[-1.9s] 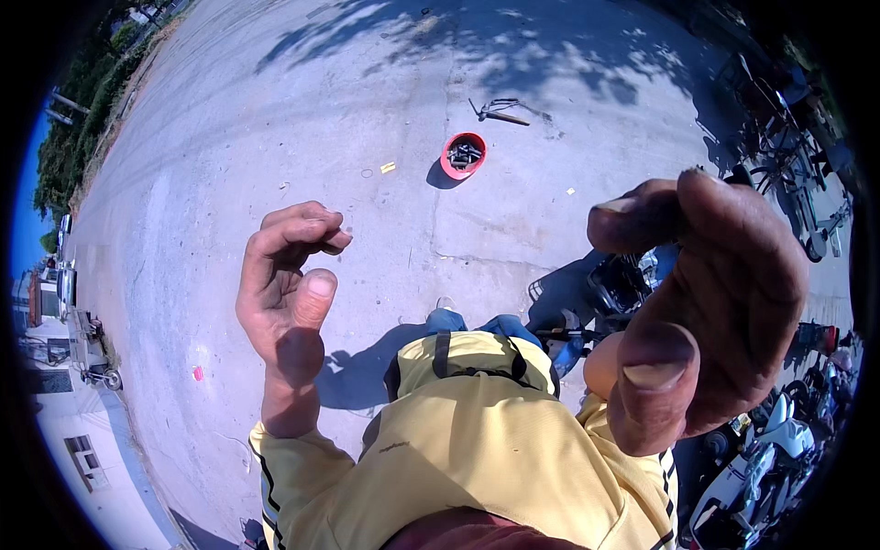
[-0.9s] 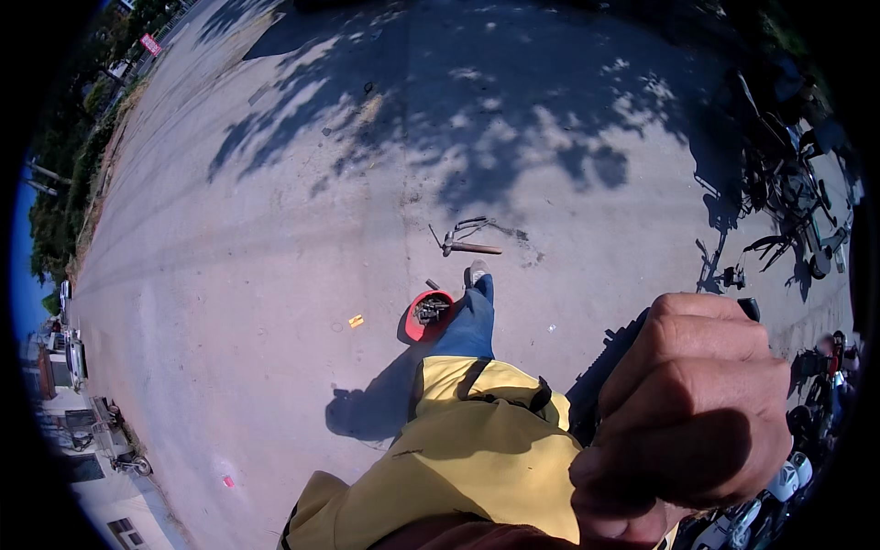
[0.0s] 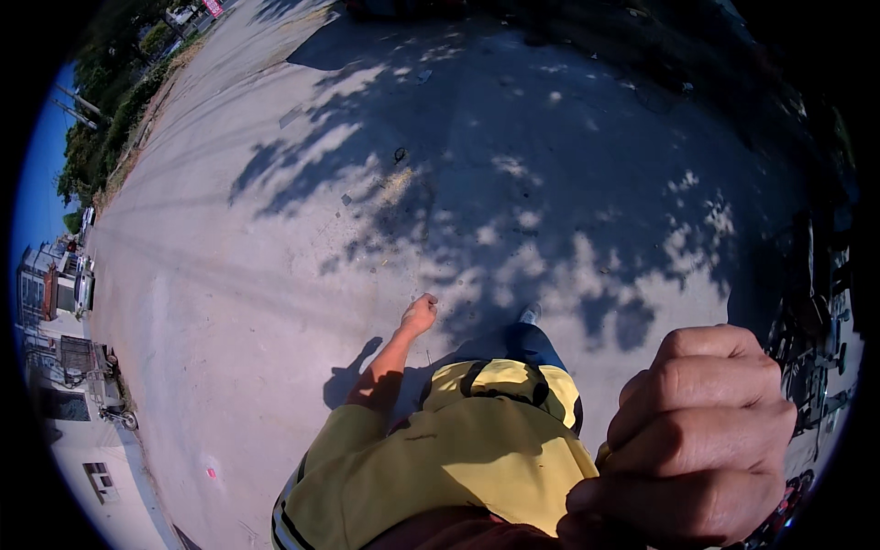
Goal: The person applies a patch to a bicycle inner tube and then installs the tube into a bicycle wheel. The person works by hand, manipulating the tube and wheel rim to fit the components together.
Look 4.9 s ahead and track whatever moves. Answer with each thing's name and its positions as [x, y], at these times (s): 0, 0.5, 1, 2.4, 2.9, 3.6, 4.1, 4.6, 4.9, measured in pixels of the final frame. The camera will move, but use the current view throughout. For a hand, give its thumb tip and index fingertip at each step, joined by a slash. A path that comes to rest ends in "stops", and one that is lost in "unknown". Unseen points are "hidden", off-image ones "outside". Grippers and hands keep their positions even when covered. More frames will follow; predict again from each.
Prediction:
left hand: [433, 306]/[433, 301] [439, 371]/[440, 376] [453, 142]/[454, 144] [452, 69]/[451, 71] [458, 28]/[458, 32] [479, 9]/[479, 12] outside outside outside
right hand: [566, 518]/[589, 504] [652, 35]/[650, 15] outside outside outside outside stops

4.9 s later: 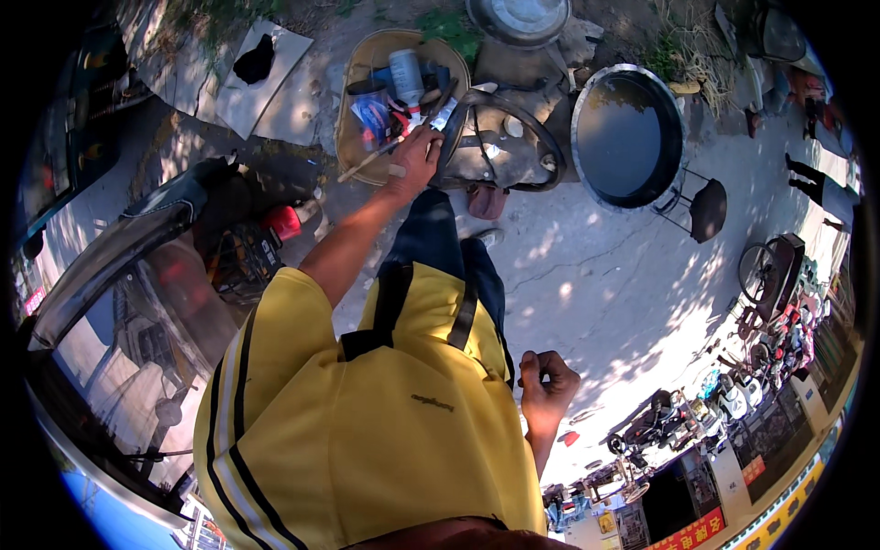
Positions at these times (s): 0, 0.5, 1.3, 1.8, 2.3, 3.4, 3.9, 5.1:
small orange tube patch: [491, 151] [488, 153] [528, 222] [553, 352] [562, 367] [560, 369] [562, 360] [600, 355]
left hand: [437, 146]/[440, 139] [489, 176]/[490, 162] [518, 229]/[516, 225] [531, 351]/[535, 344] [550, 364]/[558, 349] [551, 373]/[554, 358] [556, 356]/[556, 352] [487, 263]/[489, 246]
right hand: [529, 353]/[528, 371] [530, 381]/[522, 398] [564, 368]/[555, 374] [555, 362]/[557, 345] [558, 378]/[572, 357] [551, 371]/[574, 364] [560, 369]/[573, 352] [604, 355]/[601, 348]

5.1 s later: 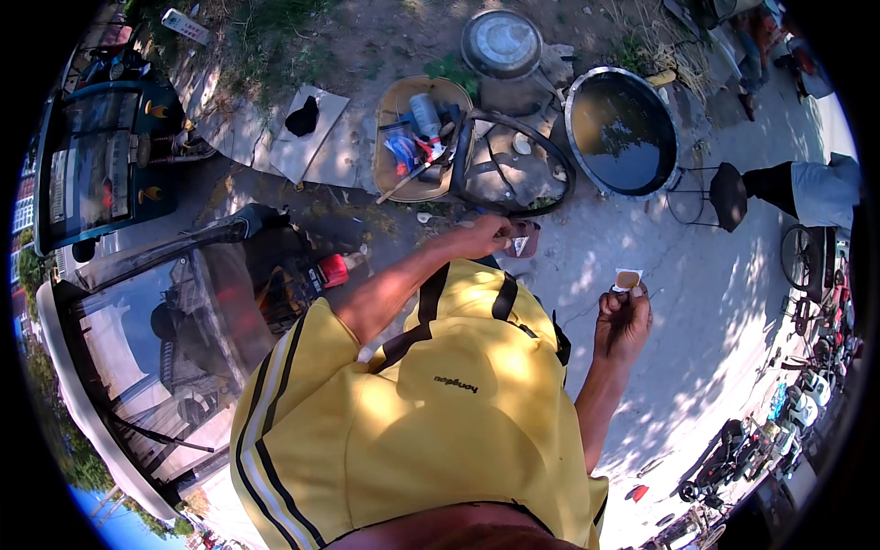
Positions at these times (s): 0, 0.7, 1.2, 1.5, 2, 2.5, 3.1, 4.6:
black bicycle inner tube: [462, 154] [468, 139] [557, 178] [602, 213] [643, 235] [688, 278] [680, 292] [672, 282]
small orange tube patch: [627, 280] [606, 306] [616, 245] [610, 193] [683, 196] [676, 192] [667, 244] [638, 245]
left hand: [510, 246]/[510, 234] [466, 162]/[465, 153] [521, 219]/[531, 196] [539, 247]/[545, 224] [564, 258]/[576, 222] [599, 279]/[620, 237] [602, 286]/[620, 238] [595, 285]/[611, 237]
right hand: [635, 288]/[630, 283] [617, 315]/[609, 311] [628, 256]/[621, 248] [620, 208]/[614, 206] [694, 215]/[686, 212] [691, 208]/[679, 206] [681, 259]/[677, 251] [637, 264]/[650, 262]

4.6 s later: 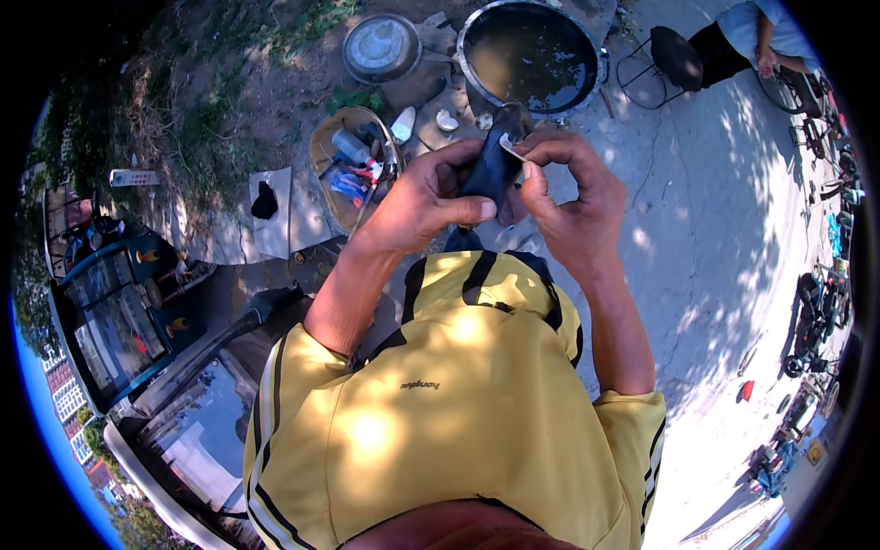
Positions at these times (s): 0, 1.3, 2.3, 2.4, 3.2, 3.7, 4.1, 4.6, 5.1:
black bicycle inner tube: [495, 162] [500, 211] [640, 262] [660, 291] [726, 363] [771, 359] [779, 397] [792, 406] [806, 399]
small orange tube patch: [512, 148] [497, 196] hidden hidden hidden hidden [778, 399] [793, 404] [806, 401]
left hand: [496, 214]/[503, 158] [500, 212]/[492, 206] [639, 270]/[646, 257] [650, 287]/[655, 270] [725, 356]/[727, 351] [770, 357]/[774, 353] [780, 396]/[779, 392] [794, 403]/[794, 400] [809, 399]/[807, 396]
right hand: [527, 168]/[536, 157] [497, 210]/[507, 196] [643, 282]/[646, 281] [655, 295]/[657, 295] [724, 366]/[728, 370] [769, 365]/[770, 366] [777, 403]/[774, 404] [794, 406]/[787, 408] [806, 402]/[803, 402]

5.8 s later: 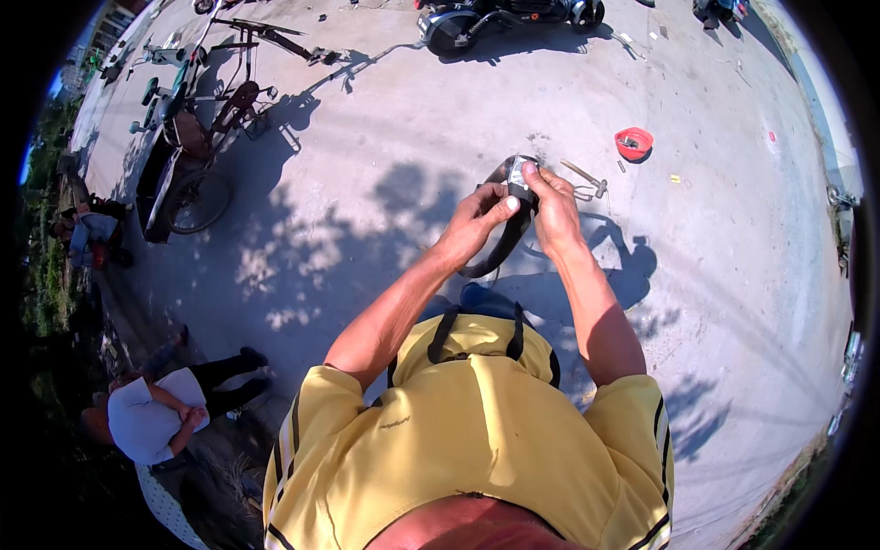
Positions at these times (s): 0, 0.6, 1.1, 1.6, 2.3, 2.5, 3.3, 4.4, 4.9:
black bicycle inner tube: [512, 199] [556, 75] [606, 37] [670, 27] [714, 15] [713, 10] outside outside hidden
small orange tube patch: [520, 173] [563, 62] hidden hidden [765, 43] [769, 43] [749, 3] outside hidden
left hand: [512, 194]/[515, 199] [566, 55]/[565, 71] [619, 29]/[617, 36] [661, 28]/[656, 30] outside outside outside outside outside
right hand: [528, 165]/[509, 170] [575, 56]/[566, 58] [631, 33]/[620, 34] [697, 29]/[688, 27] [771, 44]/[765, 40] [774, 43]/[770, 41] [751, 2]/[749, 4] unknown

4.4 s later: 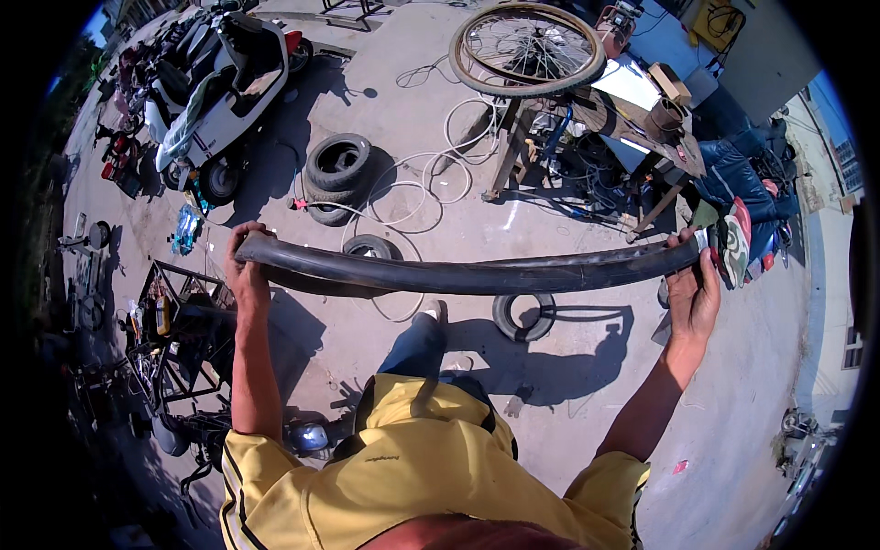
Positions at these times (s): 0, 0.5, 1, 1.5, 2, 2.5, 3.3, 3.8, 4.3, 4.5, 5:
black bicycle inner tube: [467, 278] [467, 16] [533, 10] [543, 31] [550, 38] [516, 21] [480, 42] [490, 30] [552, 83] [555, 85] [557, 93]
small orange tube patch: [700, 239] outside [630, 60] [622, 99] [610, 111] hidden hidden hidden hidden hidden hidden
worn bicycle tire with tan sidewall: [527, 49] [527, 49] [527, 49] [527, 49] [534, 48] [524, 5] outside outside outside outside outside
left hand: [260, 244]/[259, 227] [274, 43]/[283, 40] [448, 50]/[446, 32] [470, 53]/[471, 42] [481, 54]/[492, 46] [439, 51]/[445, 38] [409, 58]/[406, 63] [437, 21]/[437, 30] outside outside outside
right hand: [710, 253]/[693, 231] outside [634, 57]/[629, 59] [617, 95]/[614, 98] [591, 102]/[603, 111] [566, 53]/[582, 52] [576, 35]/[591, 35] [625, 13]/[639, 10] [654, 2]/outside [661, 1]/outside outside

